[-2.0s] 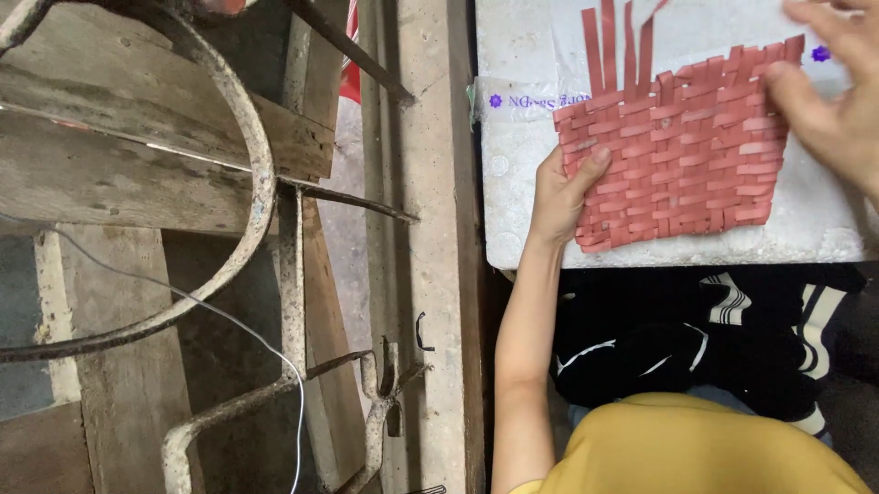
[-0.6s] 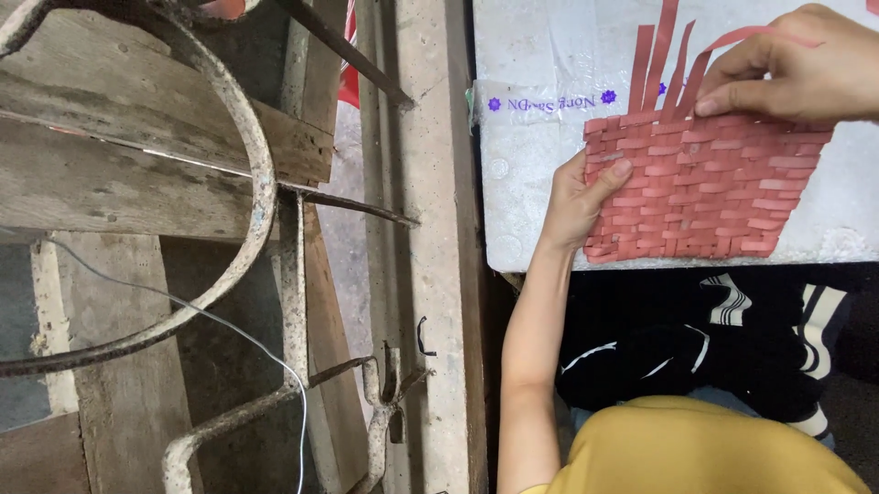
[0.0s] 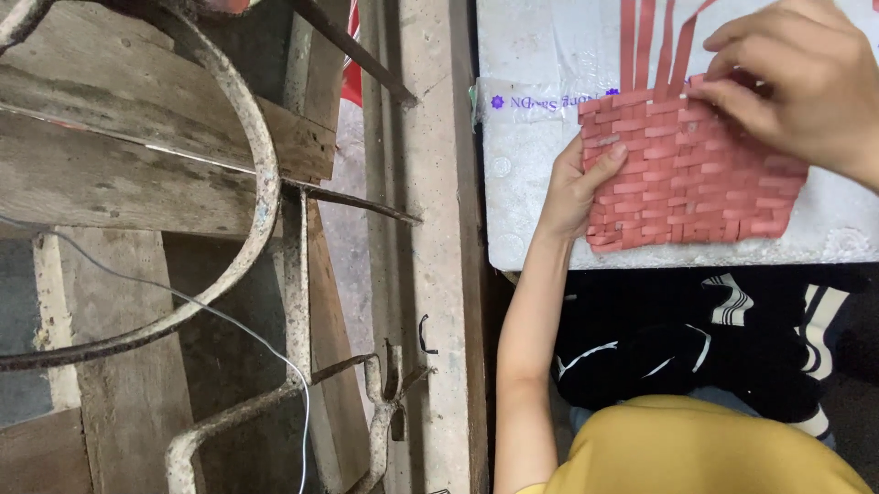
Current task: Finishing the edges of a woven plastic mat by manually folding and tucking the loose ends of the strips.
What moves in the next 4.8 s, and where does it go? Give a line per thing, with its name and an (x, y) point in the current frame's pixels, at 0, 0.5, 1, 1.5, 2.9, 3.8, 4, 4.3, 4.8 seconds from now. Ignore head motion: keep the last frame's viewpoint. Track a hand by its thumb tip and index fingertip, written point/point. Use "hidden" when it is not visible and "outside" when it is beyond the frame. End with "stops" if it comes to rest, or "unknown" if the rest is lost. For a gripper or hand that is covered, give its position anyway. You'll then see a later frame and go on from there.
pink woven plastic mat: (691, 165) (671, 74) (690, 93) (737, 175) (726, 185) stops
left hand: (621, 151)/(625, 124) (706, 152)/(696, 115) (689, 172)/(722, 132) (656, 147)/(656, 118) (641, 127)/(651, 123) (636, 139)/(645, 140) (632, 138)/(642, 137) (632, 125)/(642, 124) (634, 140)/(645, 131)
right hand: (684, 93)/(711, 71) (746, 124)/(747, 49) (796, 118)/(771, 56) (709, 55)/(696, 53) (667, 145)/(647, 143) (653, 121)/(666, 130) (650, 131)/(666, 135) (655, 127)/(670, 138) (664, 142)/(667, 141)

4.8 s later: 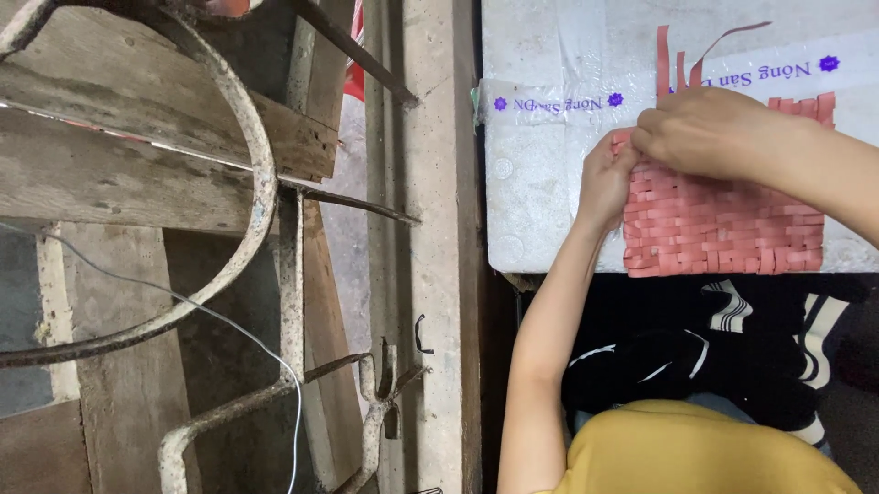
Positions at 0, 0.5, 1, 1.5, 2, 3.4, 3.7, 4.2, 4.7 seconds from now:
left hand: (636, 146)/(647, 137) (638, 134)/(647, 131) (642, 135)/(649, 135) (649, 137)/(656, 135) (645, 140)/(651, 135) (661, 139)/(660, 134) stops
right hand: (666, 149)/(669, 148) (667, 129)/(651, 112) (686, 115)/(695, 138) (672, 128)/(694, 145) (674, 128)/(684, 138) (693, 90)/(687, 83) (681, 125)/(694, 131) (701, 162)/(655, 162) (671, 138)/(695, 137)

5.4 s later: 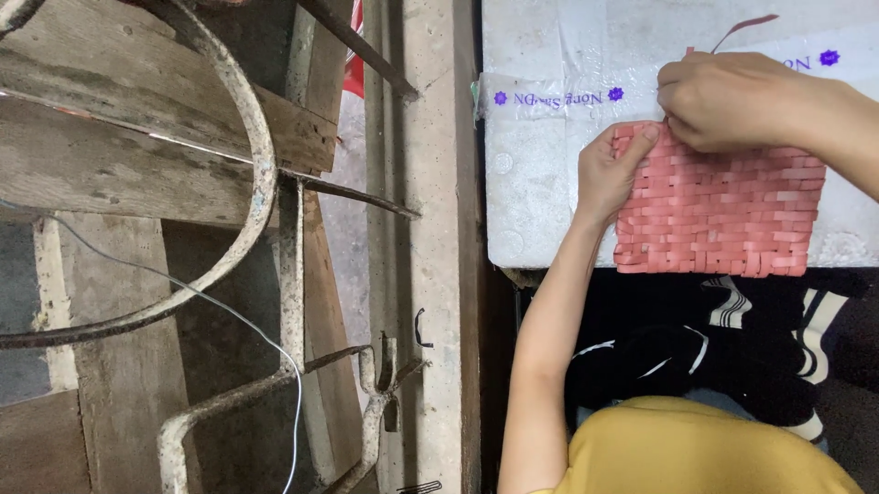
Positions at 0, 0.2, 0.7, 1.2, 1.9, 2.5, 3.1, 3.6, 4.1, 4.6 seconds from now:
right hand: (670, 114)/(702, 123) (680, 117)/(693, 127) (663, 123)/(660, 118) (658, 125)/(651, 134) (666, 111)/(696, 118) (659, 111)/(682, 144) (653, 115)/(664, 130) (656, 121)/(680, 142) (656, 114)/(676, 141) (656, 117)/(691, 136)

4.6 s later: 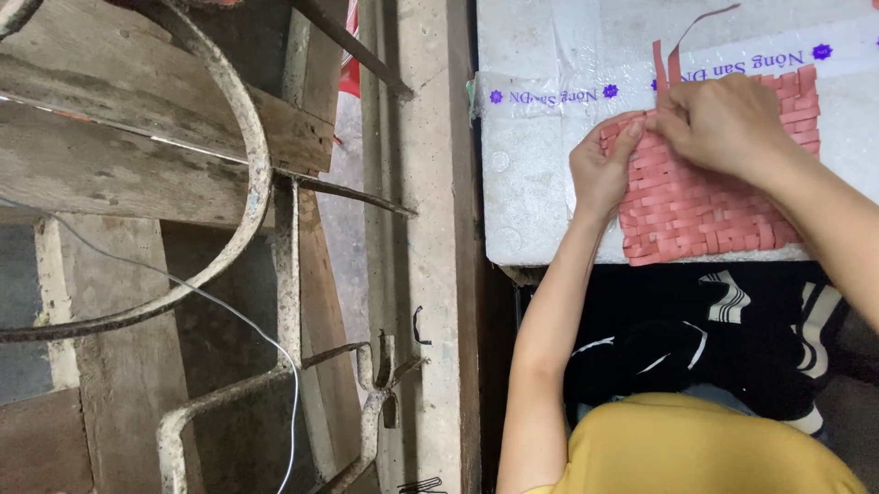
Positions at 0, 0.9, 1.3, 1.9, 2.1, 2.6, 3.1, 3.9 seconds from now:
pink woven plastic mat: (716, 173) (716, 185) (718, 187) (718, 197) (722, 198) (711, 185) (707, 169) (657, 85)
left hand: (639, 126)/(639, 117) (644, 132)/(642, 126) (647, 128)/(646, 122) (661, 139)/(662, 132) (665, 141)/(666, 132) (642, 131)/(642, 123) (627, 118)/(626, 112) (701, 151)/(667, 119)
right hand: (650, 114)/(684, 132) (660, 127)/(684, 138) (658, 113)/(682, 145) (676, 135)/(700, 145) (676, 141)/(699, 149) (657, 131)/(671, 123) (717, 83)/(746, 23) (709, 144)/(708, 70)

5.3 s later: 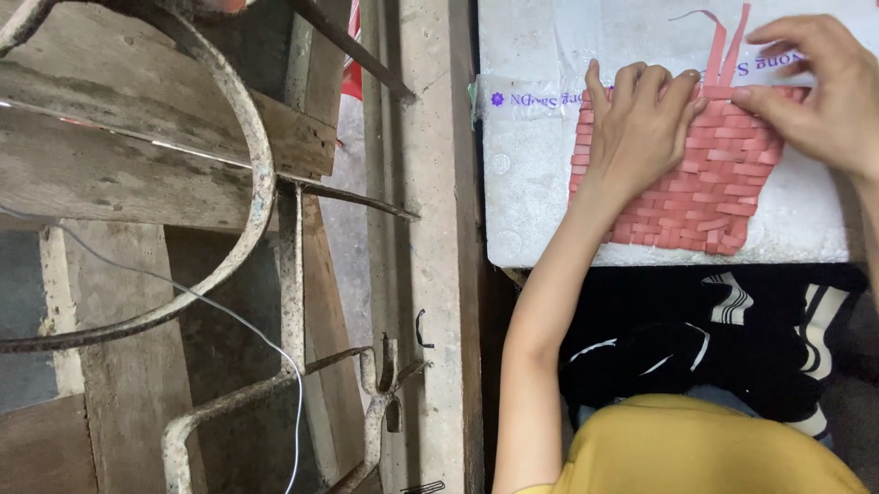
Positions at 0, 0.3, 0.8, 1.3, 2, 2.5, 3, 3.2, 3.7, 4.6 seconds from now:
left hand: (699, 104)/(689, 83) (699, 100)/(692, 78) (697, 90)/(688, 91) (695, 93)/(692, 109) (690, 94)/(691, 104) (691, 93)/(694, 105) (678, 97)/(690, 104) (687, 92)/(689, 101) (688, 90)/(687, 104) (690, 99)/(697, 103)
right hand: (734, 94)/(754, 44) (733, 79)/(725, 32) (721, 100)/(732, 67) (726, 93)/(720, 99) (706, 127)/(725, 116) (715, 95)/(728, 91) (718, 103)/(714, 105) (694, 112)/(702, 89) (709, 95)/(705, 93) (703, 131)/(709, 126)

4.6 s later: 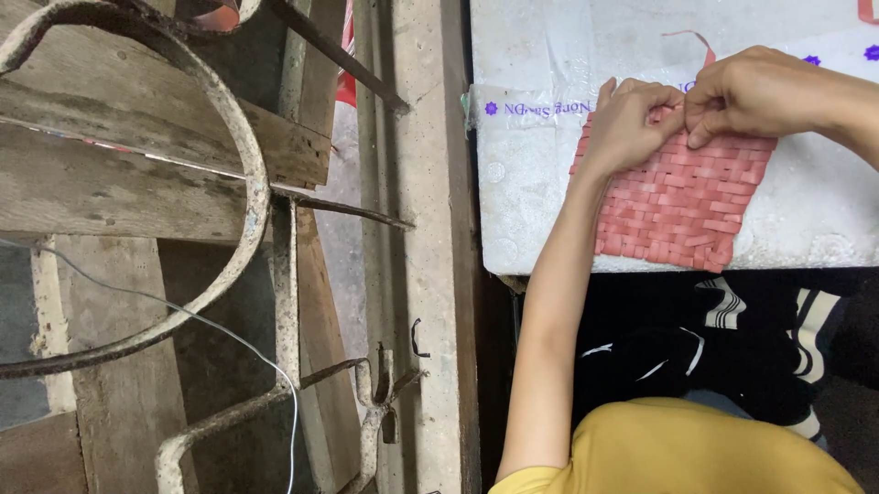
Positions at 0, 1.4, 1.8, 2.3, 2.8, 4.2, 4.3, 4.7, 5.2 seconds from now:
right hand: (694, 142)/(699, 137) (691, 118)/(710, 124) (687, 116)/(707, 109) (698, 107)/(693, 95) (704, 118)/(676, 111) (692, 105)/(704, 96) (688, 102)/(705, 95) (692, 101)/(723, 104) (702, 87)/(691, 82)

